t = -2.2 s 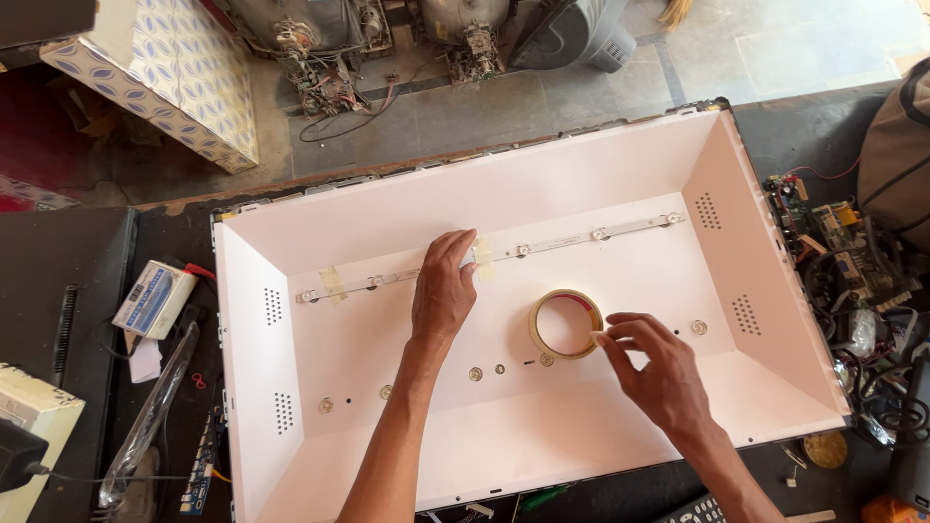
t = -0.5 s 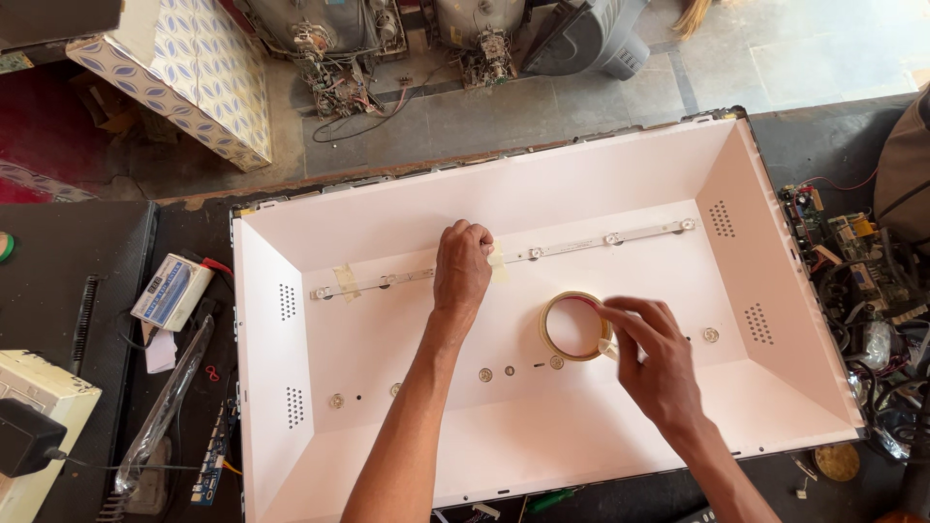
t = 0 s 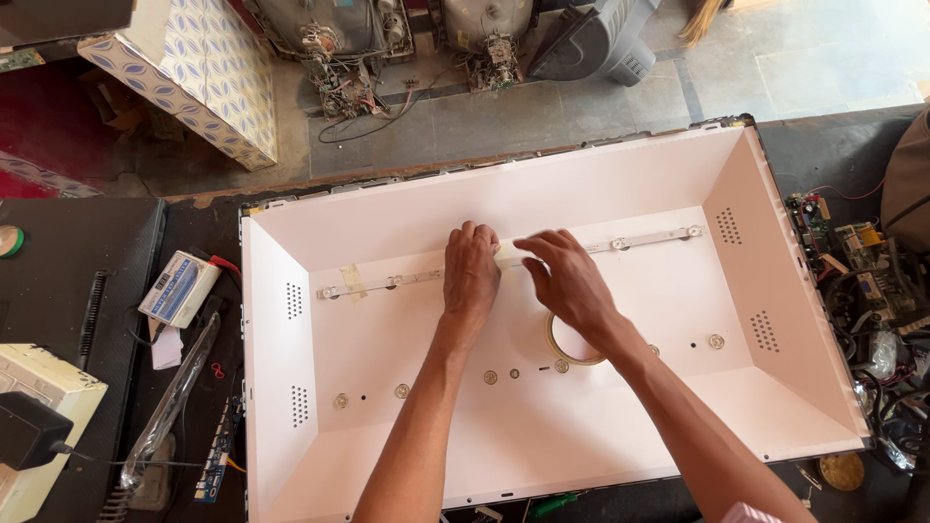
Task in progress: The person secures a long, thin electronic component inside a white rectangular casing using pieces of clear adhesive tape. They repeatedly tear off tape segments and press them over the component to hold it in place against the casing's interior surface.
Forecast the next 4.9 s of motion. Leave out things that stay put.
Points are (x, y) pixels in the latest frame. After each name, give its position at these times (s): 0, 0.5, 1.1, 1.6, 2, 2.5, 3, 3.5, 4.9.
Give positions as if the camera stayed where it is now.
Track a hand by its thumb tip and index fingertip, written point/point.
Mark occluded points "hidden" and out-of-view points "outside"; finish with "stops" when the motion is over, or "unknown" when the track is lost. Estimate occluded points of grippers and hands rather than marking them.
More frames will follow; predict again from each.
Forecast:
small piece of masking tape: (506, 253) (500, 250) (494, 252) (499, 284) stops
left hand: (489, 246)/(493, 248) (490, 258)/(496, 238) (487, 263)/(491, 242) (486, 263)/(488, 245) (478, 269)/(481, 254) (476, 267)/(485, 259) (352, 277)/(345, 256) (352, 275)/(346, 253) (354, 269)/(343, 264)
right hand: (527, 260)/(517, 243) (516, 246)/(514, 248) (513, 269)/(512, 264) (515, 299)/(512, 296) (523, 302)/(518, 286) (533, 294)/(531, 259) (493, 314)/(486, 288) (441, 336)/(427, 308) (417, 314)/(394, 280)

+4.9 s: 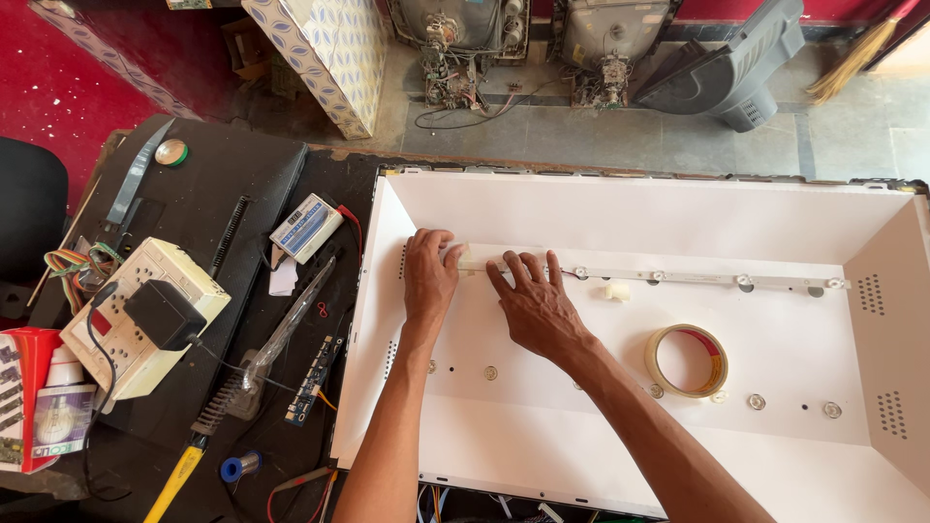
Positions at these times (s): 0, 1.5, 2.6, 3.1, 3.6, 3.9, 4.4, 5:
long thin LED strip: (639, 276) (634, 276) (632, 276) (635, 282) (641, 298) (648, 303) (638, 298) (639, 298)
small piece of masking tape: (464, 263) (468, 280) (462, 292) (460, 294) hidden hidden hidden (457, 300)
left hand: (458, 247)/(449, 240) (462, 285)/(456, 282) (449, 316)/(455, 303) (458, 322)/(461, 302) (475, 312)/(475, 284) (477, 310)/(498, 285) (492, 317)/(536, 283) (531, 315)/(576, 274)
right hand: (510, 303)/(494, 266) (493, 299)/(485, 258) (559, 274)/(556, 255) (574, 271)/(571, 271) (587, 304)/(572, 288) (589, 316)/(574, 293) (623, 316)/(634, 277) (643, 315)/(662, 273)

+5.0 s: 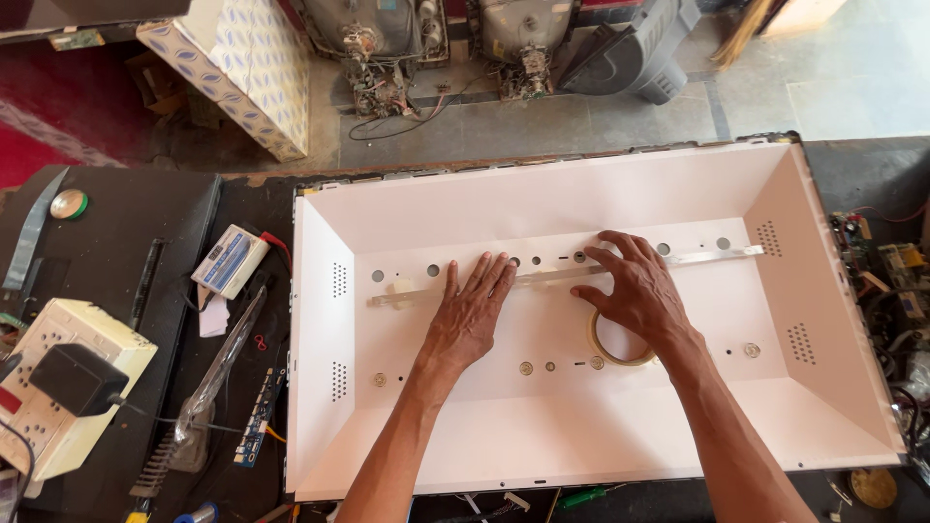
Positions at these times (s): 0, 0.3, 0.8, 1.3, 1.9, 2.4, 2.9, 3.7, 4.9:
left hand: (475, 310)/(512, 263) (482, 302)/(519, 254) (556, 294)/(546, 234) (573, 344)/(557, 277) (579, 438)/(580, 375) (559, 475)/(565, 418) (686, 500)/(716, 449) (776, 486)/(809, 434) (773, 481)/(813, 437)
right hand: (577, 292)/(589, 251) (615, 284)/(638, 241) (688, 455)/(702, 422) outside outside outside outside outside outside

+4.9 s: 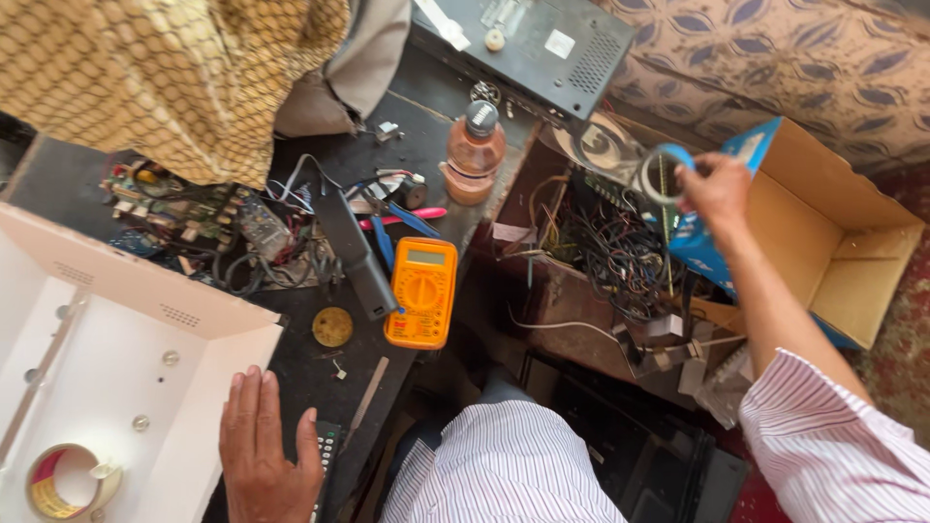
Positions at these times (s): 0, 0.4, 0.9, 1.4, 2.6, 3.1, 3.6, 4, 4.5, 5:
roll of cream masking tape: (70, 482) (70, 482) (70, 482) (70, 482) (70, 482) (98, 487) (119, 488) (201, 489) stops
roll of blue tape: (667, 174) (679, 150) (744, 173) (588, 299) (348, 401) stops
small piece of masking tape: (105, 472) (105, 472) (105, 472) (105, 472) (105, 472) (105, 472) (123, 487) (58, 483) (14, 487) (24, 486)
left hand: (308, 413)/(267, 375) (293, 422)/(248, 385) (297, 424)/(256, 390) outside outside outside/(98, 503) outside outside (96, 500)/(45, 492) (91, 505)/(42, 494)
right hand: (680, 167)/(681, 167) (703, 143)/(697, 145) (772, 173)/(770, 171) (609, 329)/(613, 321) (219, 494)/(195, 482) (151, 483)/(140, 463) (147, 480)/(142, 472) (83, 476)/(66, 475) (35, 478)/(25, 481) (62, 461)/(33, 483)

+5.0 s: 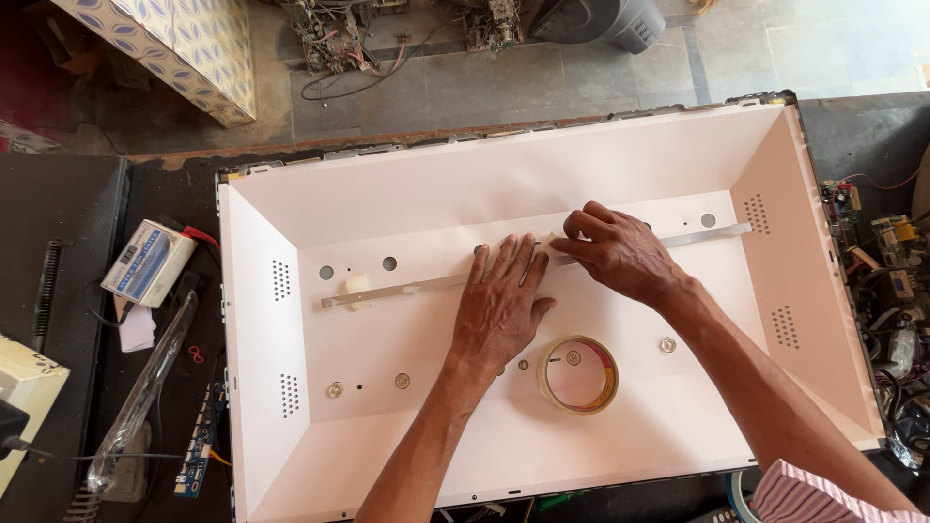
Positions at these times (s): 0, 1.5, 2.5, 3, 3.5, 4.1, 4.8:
left hand: (553, 301)/(539, 254) (553, 304)/(544, 240) (548, 306)/(533, 236) (547, 302)/(532, 236) (549, 302)/(533, 232) stops
right hand: (575, 255)/(553, 245) (614, 257)/(564, 242) (554, 235)/(570, 233) (550, 238)/(565, 232) (552, 243)/(566, 232) (550, 242)/(569, 219) (580, 243)/(588, 213)

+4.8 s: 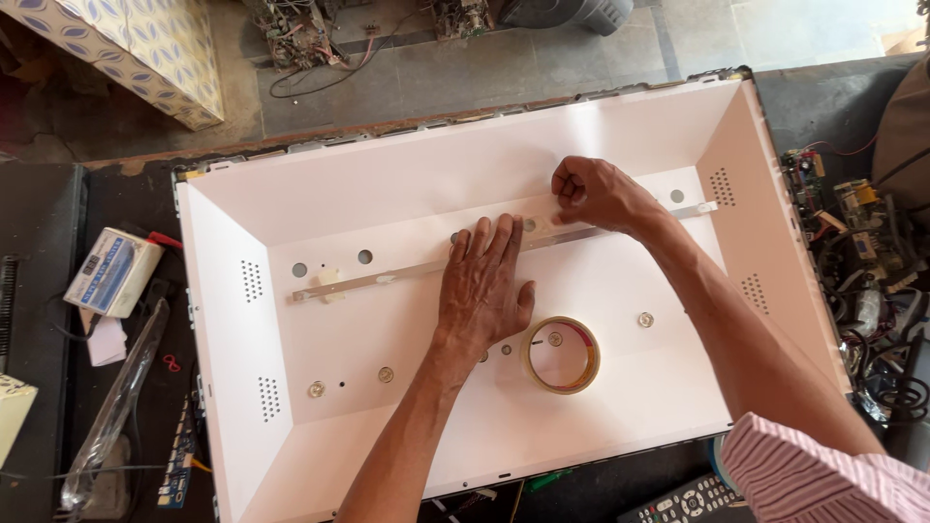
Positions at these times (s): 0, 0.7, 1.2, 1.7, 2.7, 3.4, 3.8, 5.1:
roll of cream masking tape: (559, 354) (559, 354) (559, 354) (564, 351) (568, 337) (547, 368) (537, 366) (519, 341)
left hand: (528, 286)/(512, 215) (529, 288)/(511, 221) (517, 277)/(505, 215) (587, 409)/(572, 372) (566, 424)/(504, 332) (584, 414)/(569, 355) (572, 407)/(565, 354) (551, 386)/(551, 321)
right hand: (555, 227)/(562, 196) (525, 231)/(544, 190) (566, 216)/(573, 192) (627, 340)/(598, 316) (627, 348)/(623, 307) (595, 399)/(592, 373) (593, 385)/(573, 380) (571, 343)/(570, 337)

